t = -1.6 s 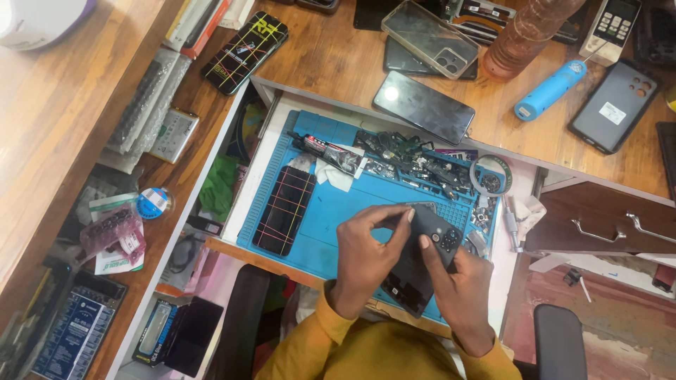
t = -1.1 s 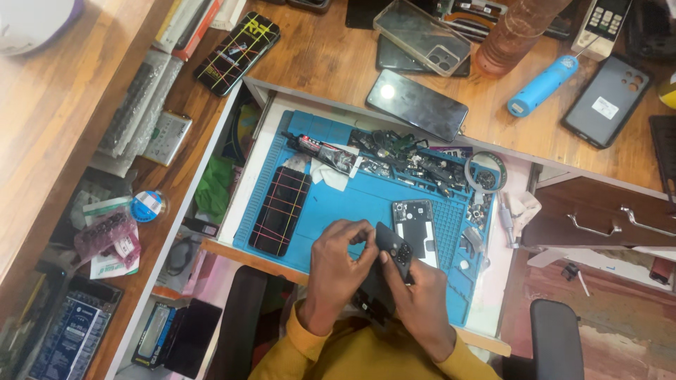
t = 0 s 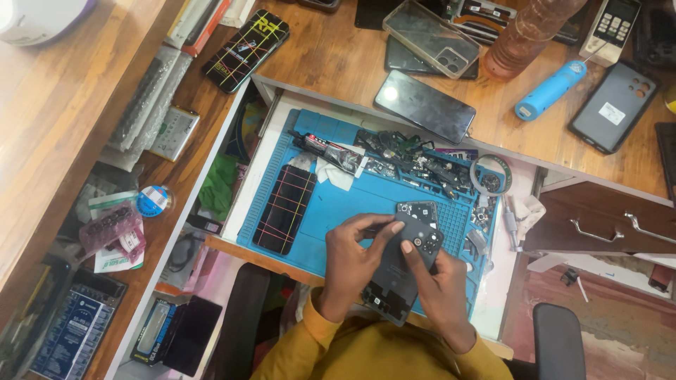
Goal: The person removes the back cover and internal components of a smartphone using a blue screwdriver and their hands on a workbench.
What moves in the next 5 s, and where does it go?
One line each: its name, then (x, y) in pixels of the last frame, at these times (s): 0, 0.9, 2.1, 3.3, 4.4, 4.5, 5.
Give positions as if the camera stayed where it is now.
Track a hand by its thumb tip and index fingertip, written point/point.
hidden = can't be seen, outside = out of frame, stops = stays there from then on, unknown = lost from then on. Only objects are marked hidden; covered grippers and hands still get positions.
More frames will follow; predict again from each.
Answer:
dark gray phone back cover: (401, 269) (411, 264) (414, 264) (421, 276) (429, 271) (427, 272) (487, 251)
left hand: (398, 221)/(395, 214) (400, 227)/(395, 217) (404, 221)/(399, 212) (401, 250)/(400, 238) (400, 228)/(410, 217) (400, 228)/(408, 218) (391, 231)/(401, 225)
right hand: (407, 246)/(403, 250) (410, 245)/(409, 247) (416, 244)/(417, 248) (430, 243)/(418, 242) (434, 245)/(426, 245) (433, 245)/(425, 245) (503, 219)/(492, 216)

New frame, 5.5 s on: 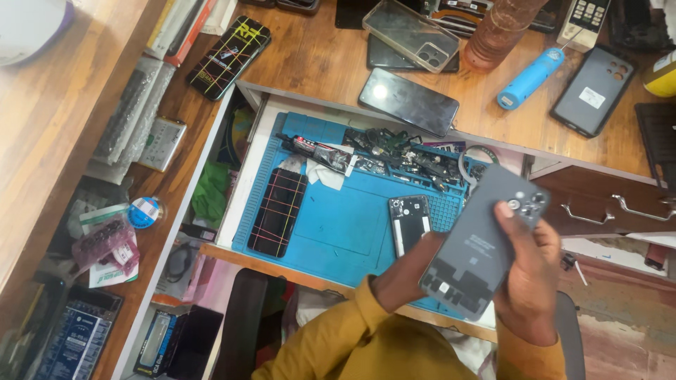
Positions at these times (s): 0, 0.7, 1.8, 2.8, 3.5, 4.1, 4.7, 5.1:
dark gray phone back cover: (485, 241) (503, 227) (498, 248) (486, 232) (487, 228) (482, 223) (471, 223) (470, 220)
left hand: (464, 273)/(470, 239) (414, 254)/(418, 244) (401, 247)/(395, 231) (407, 249)/(398, 246) (403, 241)/(397, 228) (394, 245)/(392, 229) (403, 242)/(401, 230) (380, 248)/(392, 240)
right hand: (504, 210)/(497, 206) (504, 223)/(494, 211) (435, 245)/(437, 245) (424, 237)/(429, 232) (433, 236)/(428, 234) (434, 235)/(430, 239) (428, 245)/(422, 252) (430, 241)/(424, 244)

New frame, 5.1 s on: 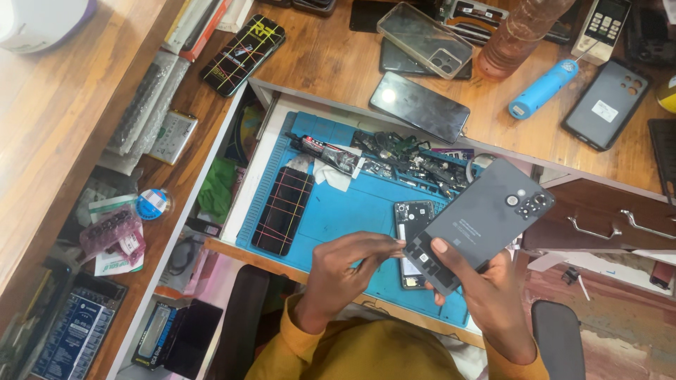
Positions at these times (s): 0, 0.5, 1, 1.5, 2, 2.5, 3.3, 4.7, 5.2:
dark gray phone back cover: (480, 224) (473, 226) (447, 249) (465, 209) (449, 224) (408, 265) (372, 230) (363, 214) (377, 218)
blue electric screwdriver: (543, 89) (543, 89) (543, 89) (543, 89) (543, 89) (543, 89) (536, 81) (436, 309) (449, 302)
left hand: (389, 248)/(401, 241) (400, 259)/(400, 242) (393, 228)/(392, 214) (438, 286)/(496, 276) (449, 338)/(461, 335) (412, 239)/(426, 205) (347, 196)/(384, 162) (407, 218)/(388, 190) (415, 223)/(403, 189)
right hand: (438, 243)/(432, 246) (432, 246)/(426, 252) (416, 272)/(418, 275) (458, 227)/(452, 224) (443, 241)/(438, 228) (422, 306)/(407, 277) (533, 76)/(604, 48) (423, 302)/(412, 289) (432, 299)/(417, 271)

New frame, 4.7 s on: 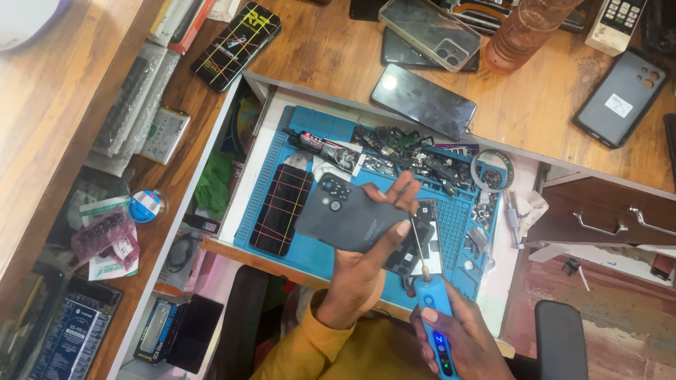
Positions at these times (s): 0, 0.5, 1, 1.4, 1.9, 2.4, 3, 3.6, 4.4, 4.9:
dark gray phone back cover: (361, 222) (376, 226) (375, 228) (375, 228) (419, 254) (424, 245) (375, 211) (378, 213) (383, 218) (383, 219)
blue electric screwdriver: (436, 325) (451, 322) (446, 324) (448, 323) (506, 280) (538, 240) (441, 325) (461, 333) (464, 330) (470, 323)
left hand: (407, 226)/(388, 196) (415, 233)/(403, 195) (418, 233)/(400, 199) (416, 232)/(397, 197) (439, 316)/(419, 231) (439, 235)/(457, 222) (370, 194)/(406, 174) (405, 213)/(408, 185) (423, 248)/(421, 217) (420, 253)/(421, 225)
right hand: (423, 308)/(412, 293) (433, 307)/(418, 275) (429, 306)/(421, 284) (431, 306)/(416, 278) (478, 261)/(493, 234) (485, 224)/(509, 206) (418, 310)/(409, 284) (437, 323)/(420, 281) (436, 317)/(427, 273) (443, 318)/(439, 266)

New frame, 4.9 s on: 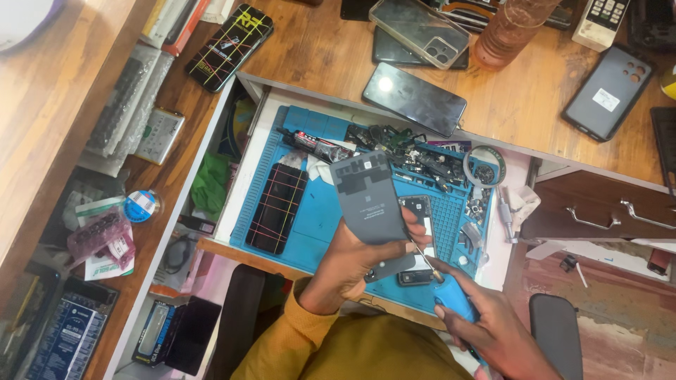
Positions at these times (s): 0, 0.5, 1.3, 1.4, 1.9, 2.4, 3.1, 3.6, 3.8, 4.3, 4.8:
blue electric screwdriver: (458, 315) (456, 318) (462, 318) (460, 318) (459, 319) (460, 324) (464, 321) (459, 314) (460, 310) (460, 304) (474, 296)
left hand: (410, 247)/(411, 220) (411, 245)/(411, 215) (413, 248)/(410, 219) (412, 246)/(409, 219) (412, 242)/(409, 208) (413, 248)/(409, 216) (415, 252)/(415, 222) (409, 232)/(418, 225) (395, 217)/(414, 226) (400, 225)/(419, 230) (396, 230)/(419, 222)
right hand: (436, 313)/(431, 262) (436, 317)/(429, 264) (444, 317)/(433, 269) (445, 317)/(433, 266) (440, 312)/(430, 265) (437, 315)/(428, 277) (445, 317)/(436, 273) (432, 307)/(431, 264) (432, 308)/(431, 261) (435, 304)/(440, 260) (450, 297)/(452, 252)

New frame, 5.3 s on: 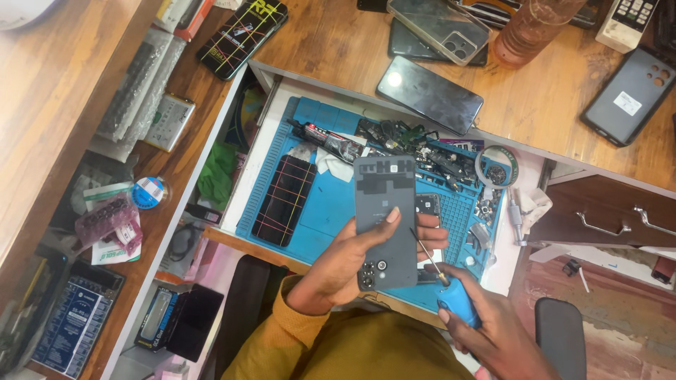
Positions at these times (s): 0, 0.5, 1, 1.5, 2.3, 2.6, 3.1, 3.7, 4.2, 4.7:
blue electric screwdriver: (459, 315) (458, 320) (461, 317) (450, 323) (452, 309) (453, 309) (449, 319) (457, 308) (445, 313) (460, 306)
left hand: (395, 210)/(430, 217) (394, 210)/(425, 220) (394, 211)/(429, 210) (393, 211)/(425, 216) (395, 210)/(427, 216) (394, 210)/(425, 216) (397, 213)/(425, 213) (420, 235)/(432, 211) (420, 231)/(428, 217) (419, 230)/(418, 184)
right hand: (446, 318)/(437, 264) (436, 315)/(433, 273) (440, 310)/(435, 266) (427, 307)/(423, 267) (429, 303)/(429, 254) (430, 305)/(431, 256) (426, 307)/(430, 261) (436, 306)/(440, 254) (424, 300)/(429, 257) (440, 300)/(445, 250)

